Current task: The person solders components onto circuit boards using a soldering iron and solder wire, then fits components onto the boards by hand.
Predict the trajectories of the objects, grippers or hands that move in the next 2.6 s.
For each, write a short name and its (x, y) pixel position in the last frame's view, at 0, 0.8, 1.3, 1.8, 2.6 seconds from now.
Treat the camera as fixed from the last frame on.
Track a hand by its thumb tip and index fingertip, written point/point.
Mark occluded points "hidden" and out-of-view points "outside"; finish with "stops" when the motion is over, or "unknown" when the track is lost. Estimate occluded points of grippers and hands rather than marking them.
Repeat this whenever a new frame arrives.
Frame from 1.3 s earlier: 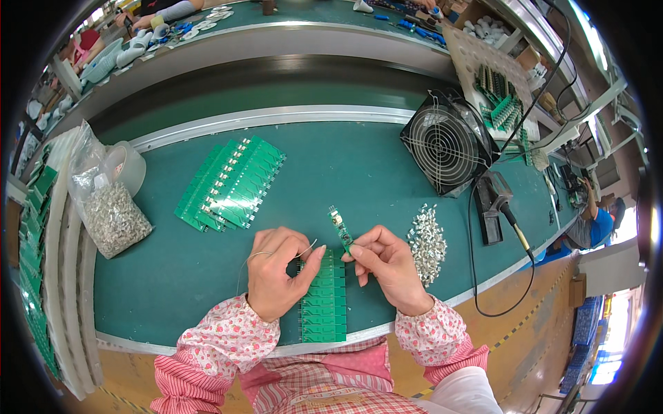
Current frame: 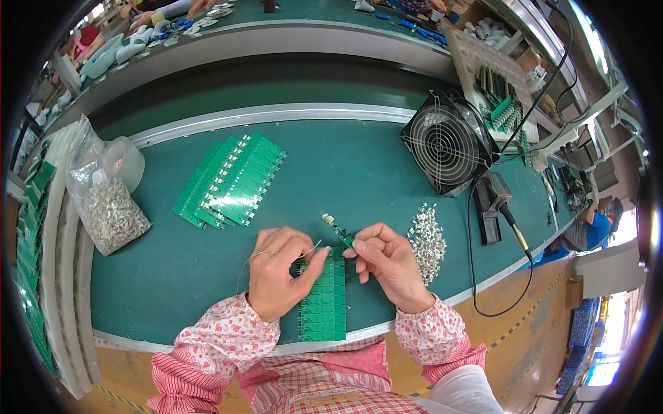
small narrow green circuit board: (339, 231) (338, 229) (336, 230) (330, 236) (327, 239)
thin solder wire: (264, 253) (265, 252) (264, 249) (256, 237) (248, 236)
left hand: (318, 252)/(308, 259) (323, 252)/(307, 260) (313, 246)/(305, 252) (302, 233)/(299, 227) (295, 230)/(295, 227)
right hand: (359, 241)/(356, 238) (354, 246)/(357, 242) (352, 249)/(356, 244) (346, 256)/(351, 248) (342, 259)/(346, 242)

